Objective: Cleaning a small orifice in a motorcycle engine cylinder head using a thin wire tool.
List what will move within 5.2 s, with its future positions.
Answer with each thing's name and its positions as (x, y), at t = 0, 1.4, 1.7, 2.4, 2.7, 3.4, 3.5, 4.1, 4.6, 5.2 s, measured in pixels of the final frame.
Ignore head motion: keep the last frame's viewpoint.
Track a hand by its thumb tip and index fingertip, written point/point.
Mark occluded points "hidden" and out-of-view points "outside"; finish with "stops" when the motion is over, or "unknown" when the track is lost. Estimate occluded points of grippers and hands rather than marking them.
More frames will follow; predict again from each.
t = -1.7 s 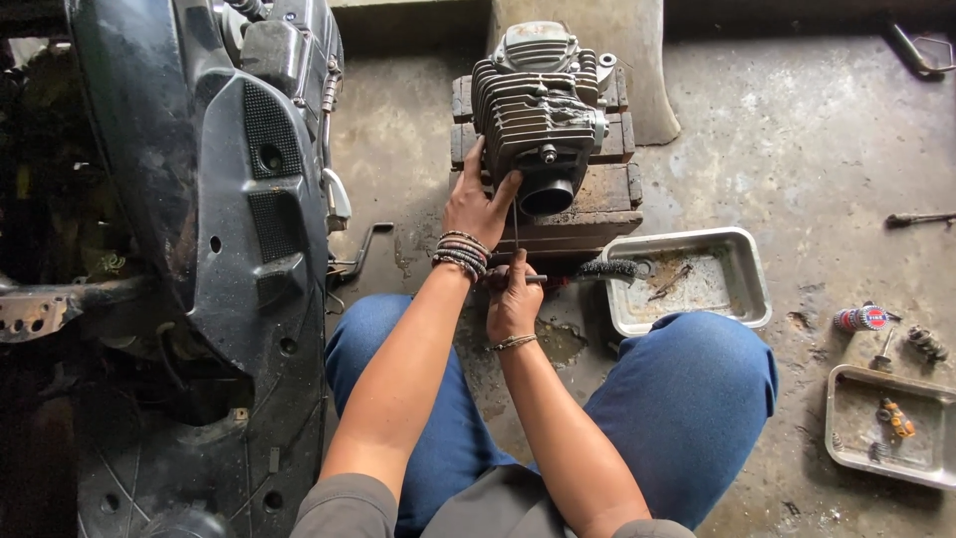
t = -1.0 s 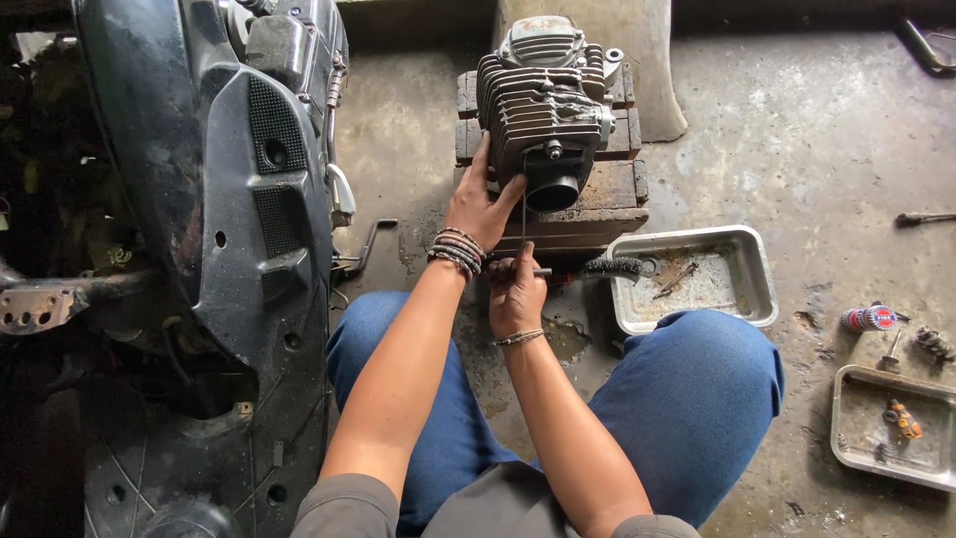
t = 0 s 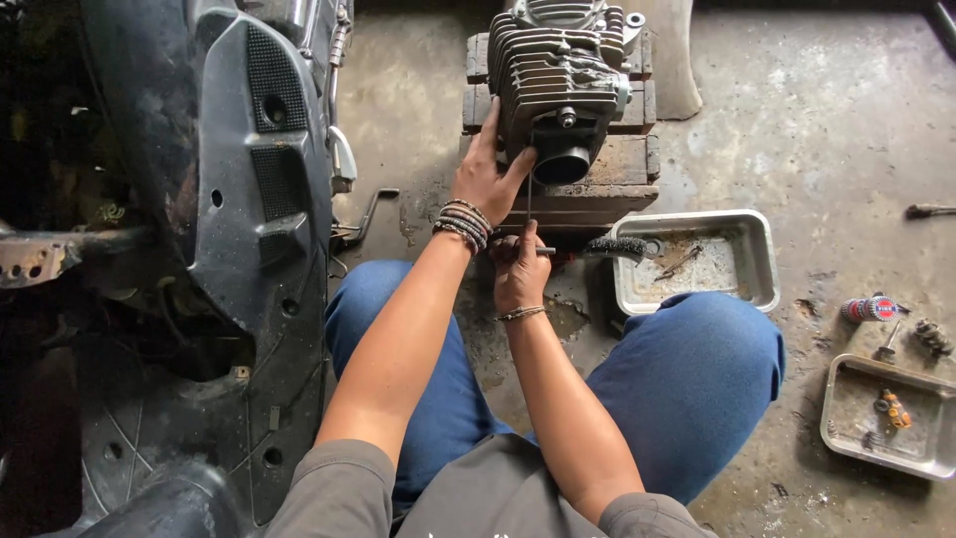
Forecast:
T-handle thin wire tool: (530, 218) (531, 216) (531, 214) (525, 227) (529, 226) (534, 220) (541, 219) (523, 201) (420, 152) (414, 142)
left hand: (534, 153)/(496, 99) (531, 144)/(496, 99) (533, 145)/(497, 98) (531, 147)/(497, 99) (538, 150)/(498, 99) (539, 144)/(498, 97) (543, 144)/(501, 113) (512, 120)/(521, 124) (514, 111)/(502, 127) (514, 115)/(503, 123)
right hand: (537, 225)/(523, 241) (539, 223)/(523, 238) (540, 219)/(524, 246) (535, 229)/(519, 256) (537, 229)/(523, 257) (545, 222)/(530, 250) (549, 221)/(534, 250) (521, 215)/(510, 226) (586, 188)/(581, 185) (582, 78)/(587, 51)

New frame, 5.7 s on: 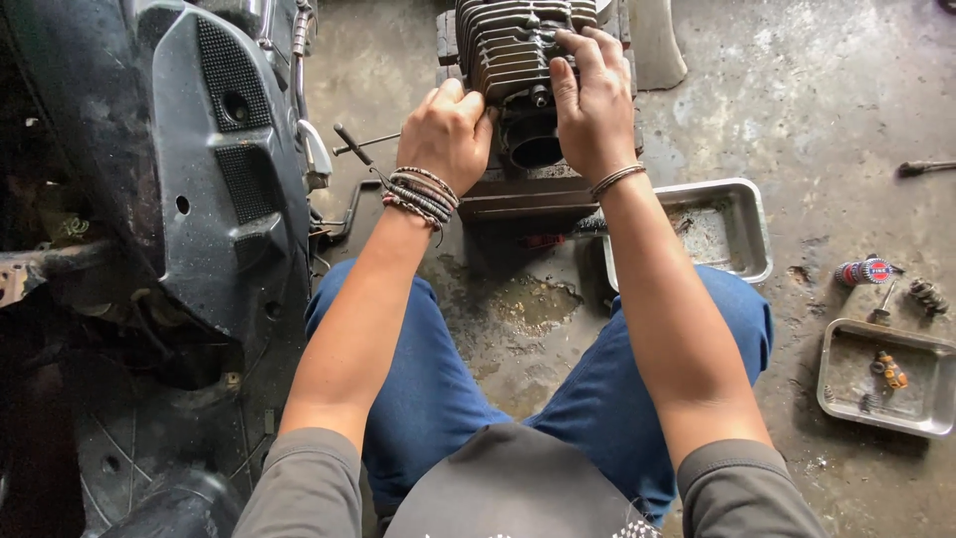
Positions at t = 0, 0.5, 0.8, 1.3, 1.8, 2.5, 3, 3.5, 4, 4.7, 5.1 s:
T-handle thin wire tool: (381, 140) (386, 154) (382, 159) (383, 162) (383, 155) (385, 162) (383, 160) (386, 161) (386, 163) (389, 168) (395, 173)
left hand: (485, 112)/(476, 116) (481, 123)/(474, 122) (479, 111)/(467, 124) (477, 125)/(469, 128) (478, 123)/(472, 123) (484, 111)/(472, 119) (491, 113)/(474, 121) (489, 111)/(476, 115) (489, 115)/(474, 122) (485, 120)/(472, 123) (487, 133)/(477, 133)

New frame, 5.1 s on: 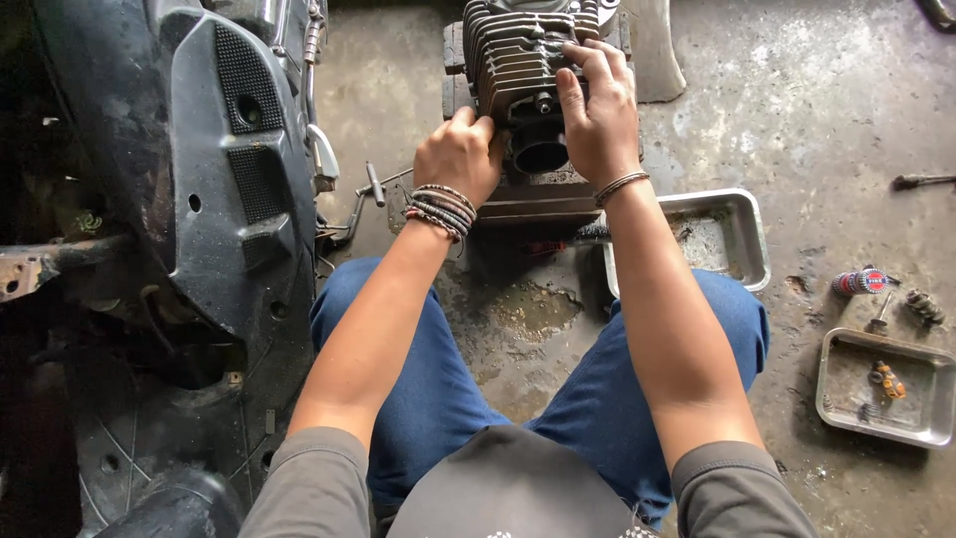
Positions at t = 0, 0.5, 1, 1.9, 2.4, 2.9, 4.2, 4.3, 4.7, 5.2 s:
T-handle thin wire tool: (399, 175) (397, 178) (394, 176) (392, 180) (410, 198) (507, 162) (632, 167) (633, 168) (630, 171) (631, 177)
left hand: (492, 136)/(482, 137) (489, 135)/(479, 137) (491, 124)/(479, 126) (495, 117)/(479, 124) (502, 128)/(488, 136) (504, 126)/(522, 119) (526, 112)/(477, 54) stops
right hand: (560, 73)/(565, 50) (556, 72)/(563, 50) (557, 74)/(564, 52) (557, 75)/(563, 54) (558, 76)/(565, 48) (508, 159)/(516, 141) (567, 135)/(552, 107) stops

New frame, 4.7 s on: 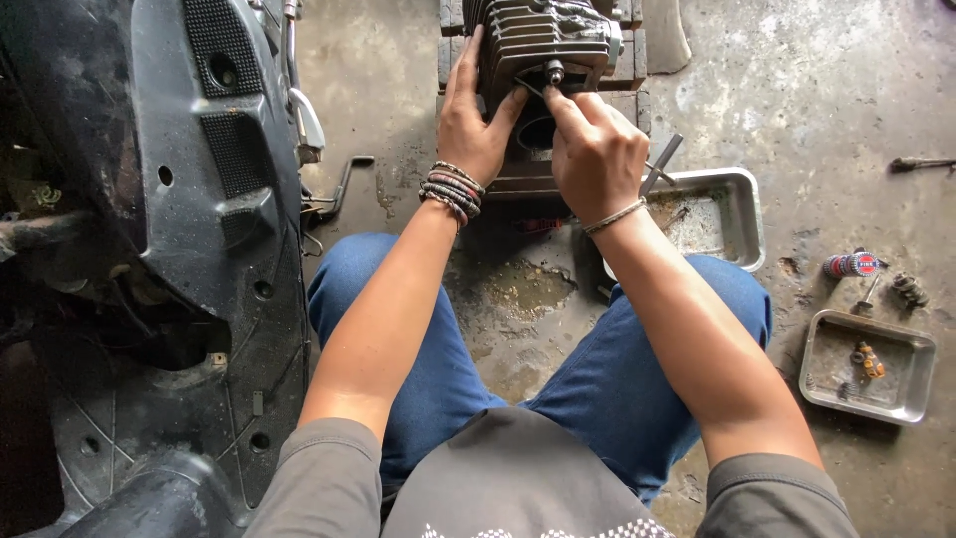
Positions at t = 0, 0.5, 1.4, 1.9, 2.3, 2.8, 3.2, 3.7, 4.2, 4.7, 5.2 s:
T-handle thin wire tool: (636, 157) (637, 163) (633, 163) (632, 162) (631, 162) (631, 162) (637, 159) (652, 139) (652, 149) stops

